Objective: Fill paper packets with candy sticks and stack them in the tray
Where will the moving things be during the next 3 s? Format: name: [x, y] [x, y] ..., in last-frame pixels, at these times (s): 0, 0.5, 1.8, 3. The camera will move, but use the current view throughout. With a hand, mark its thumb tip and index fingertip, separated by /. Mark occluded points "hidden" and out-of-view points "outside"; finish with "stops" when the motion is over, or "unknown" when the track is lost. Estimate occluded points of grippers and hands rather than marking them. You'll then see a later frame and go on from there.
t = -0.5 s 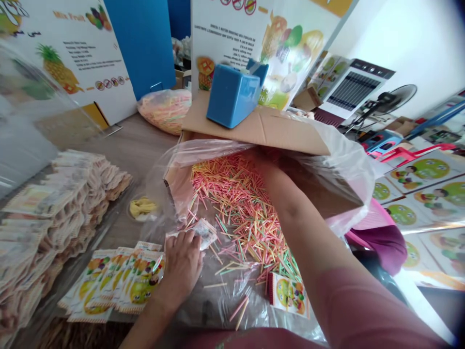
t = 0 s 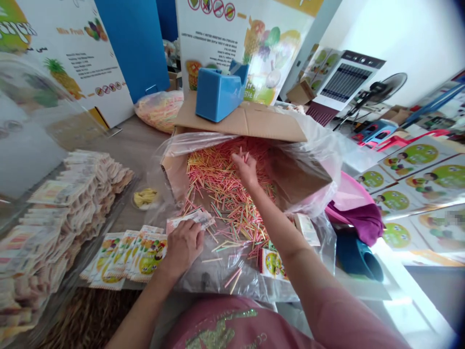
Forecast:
bunch of candy sticks: [243, 156] [206, 192] [224, 202] [209, 211]
right hand: [232, 154]/[237, 161] [198, 188]/[209, 196] [218, 189]/[215, 198] [212, 190]/[195, 208]

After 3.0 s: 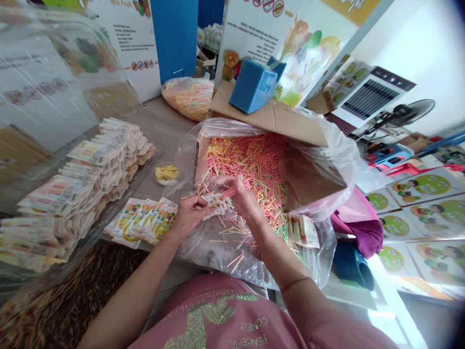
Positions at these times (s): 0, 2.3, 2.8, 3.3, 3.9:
bunch of candy sticks: hidden [252, 171] [224, 178] [226, 179] [236, 189]
left hand: [215, 208]/[207, 210] [208, 217]/[213, 214] [210, 210]/[213, 211] [206, 208]/[208, 214] [213, 205]/[207, 207]
right hand: [238, 173]/[216, 187] [253, 157]/[249, 169] [218, 173]/[219, 182] [223, 174]/[219, 182] [249, 170]/[224, 181]

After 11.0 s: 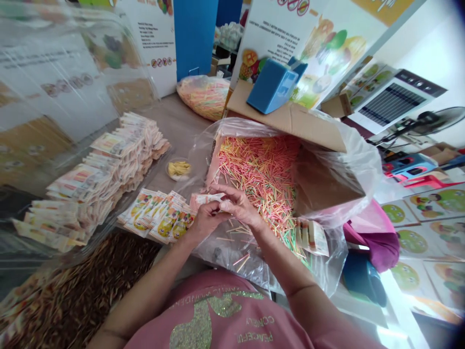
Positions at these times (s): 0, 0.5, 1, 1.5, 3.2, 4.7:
printed paper packet: hidden [217, 203] [217, 203] [217, 203] [218, 201] [228, 196]
left hand: [234, 213]/[230, 212] [179, 221]/[181, 207] [210, 215]/[216, 210] [208, 208]/[212, 211] [213, 203]/[214, 206] [239, 201]/[233, 201]
right hand: [220, 205]/[212, 189] [258, 173]/[252, 178] unknown

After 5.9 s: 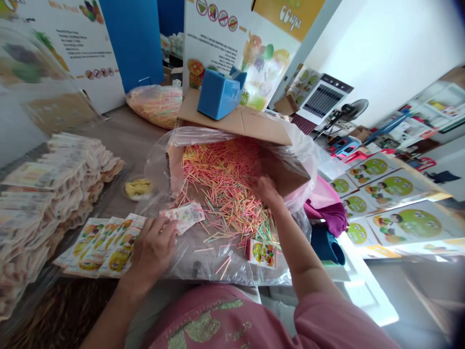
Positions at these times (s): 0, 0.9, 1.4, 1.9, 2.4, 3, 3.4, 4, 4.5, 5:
bunch of candy sticks: hidden [251, 172] [218, 171] [213, 180] [195, 186] [195, 191] [191, 192] [211, 190] [202, 200] [200, 203]
left hand: [173, 231]/[179, 226] [185, 216]/[187, 221] [186, 219]/[186, 224] [184, 222]/[188, 221] [184, 218]/[186, 219] [178, 219]/[180, 226] [181, 221]/[183, 225] [188, 214]/[183, 221] [196, 212]/[193, 217] [200, 213]/[196, 219]
right hand: [255, 186]/[251, 185] [252, 178]/[249, 178] [208, 171]/[220, 176] [207, 171]/[215, 181] [190, 181]/[194, 191] [187, 190]/[190, 196] [183, 196]/[187, 199] [219, 174]/[205, 176] [201, 186]/[186, 196] [198, 190]/[184, 199]

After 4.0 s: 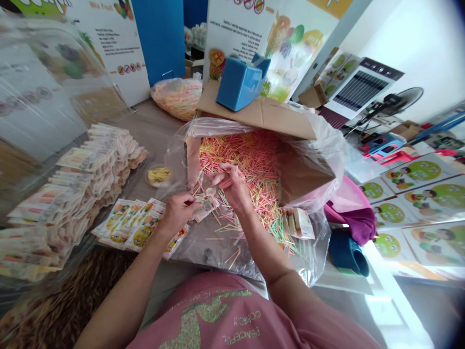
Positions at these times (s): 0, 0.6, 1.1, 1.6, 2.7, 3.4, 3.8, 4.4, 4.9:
stack of printed candy packets: [135, 225] [135, 225] [135, 225] [135, 225] [147, 238] [148, 237] [152, 237] [144, 258] [116, 233]
printed paper packet: [204, 205] [207, 202] [207, 199] [214, 218] hidden hidden hidden hidden hidden
bunch of candy sticks: [225, 181] [215, 190] [213, 193] hidden hidden hidden hidden hidden hidden
left hand: [201, 204]/[196, 209] [209, 202]/[206, 207] [213, 204]/[208, 209] [208, 226]/[204, 235] [128, 220]/[128, 228] [140, 222]/[138, 216] [152, 218]/[134, 194] [151, 256]/[119, 224] [136, 241]/[82, 207]
right hand: [234, 166]/[219, 167] [216, 176]/[201, 186] [212, 180]/[198, 188] [222, 184]/[215, 180] [174, 240]/[178, 242] [173, 239]/[178, 243] [172, 239]/[176, 241] [159, 255]/[162, 230] [137, 245]/[149, 219]

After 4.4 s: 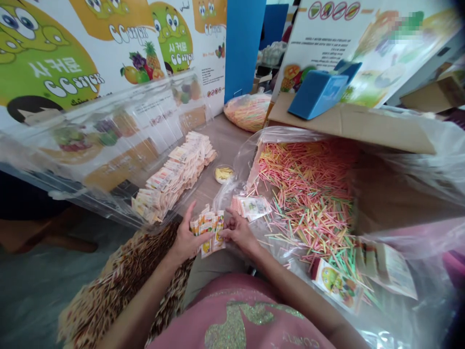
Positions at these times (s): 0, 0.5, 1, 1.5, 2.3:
stack of printed candy packets: [210, 231] [200, 203] [201, 206] [201, 209] [209, 209]
left hand: [213, 232]/[195, 202] [208, 215]/[184, 182] [208, 220]/[184, 193] [210, 223]/[207, 204] [218, 221]/[214, 194]
right hand: [218, 234]/[221, 216] [209, 218]/[217, 202] [215, 225]/[216, 188] [209, 224]/[207, 202] [209, 225]/[208, 207]

